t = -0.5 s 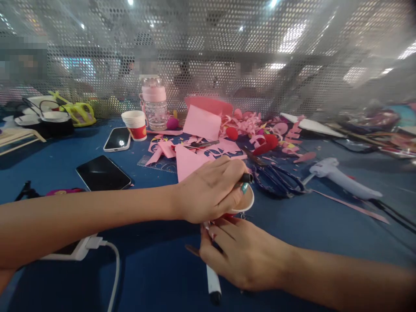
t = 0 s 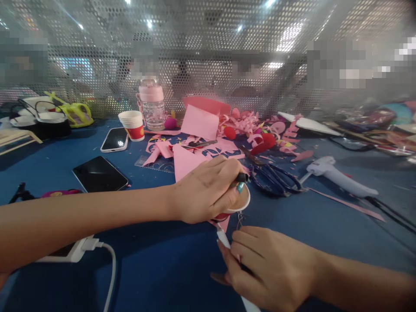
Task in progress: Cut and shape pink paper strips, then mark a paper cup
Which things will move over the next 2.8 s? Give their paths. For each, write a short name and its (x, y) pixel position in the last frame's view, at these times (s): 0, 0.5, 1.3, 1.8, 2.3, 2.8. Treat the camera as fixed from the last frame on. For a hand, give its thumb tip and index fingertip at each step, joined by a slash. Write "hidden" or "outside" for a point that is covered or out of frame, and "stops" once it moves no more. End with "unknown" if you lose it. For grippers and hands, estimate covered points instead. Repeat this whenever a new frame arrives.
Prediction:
red and white paper cup: (234, 204) (216, 177) (160, 168) stops
white marker pen: (237, 273) (291, 220) (276, 168) (271, 174) (253, 181) (256, 204)
black marker cap: (242, 178) (216, 142) (218, 172) (215, 171) (218, 180) hidden
left hand: (239, 188)/(241, 189) (221, 155)/(217, 153) (219, 176)/(216, 170) (218, 180)/(214, 176) (221, 182)/(218, 184) (227, 199)/(217, 203)
right hand: (218, 264)/(227, 259) (268, 210)/(263, 218) (292, 166)/(285, 161) (290, 170)/(279, 171) (265, 181)/(265, 190) (272, 202)/(263, 213)

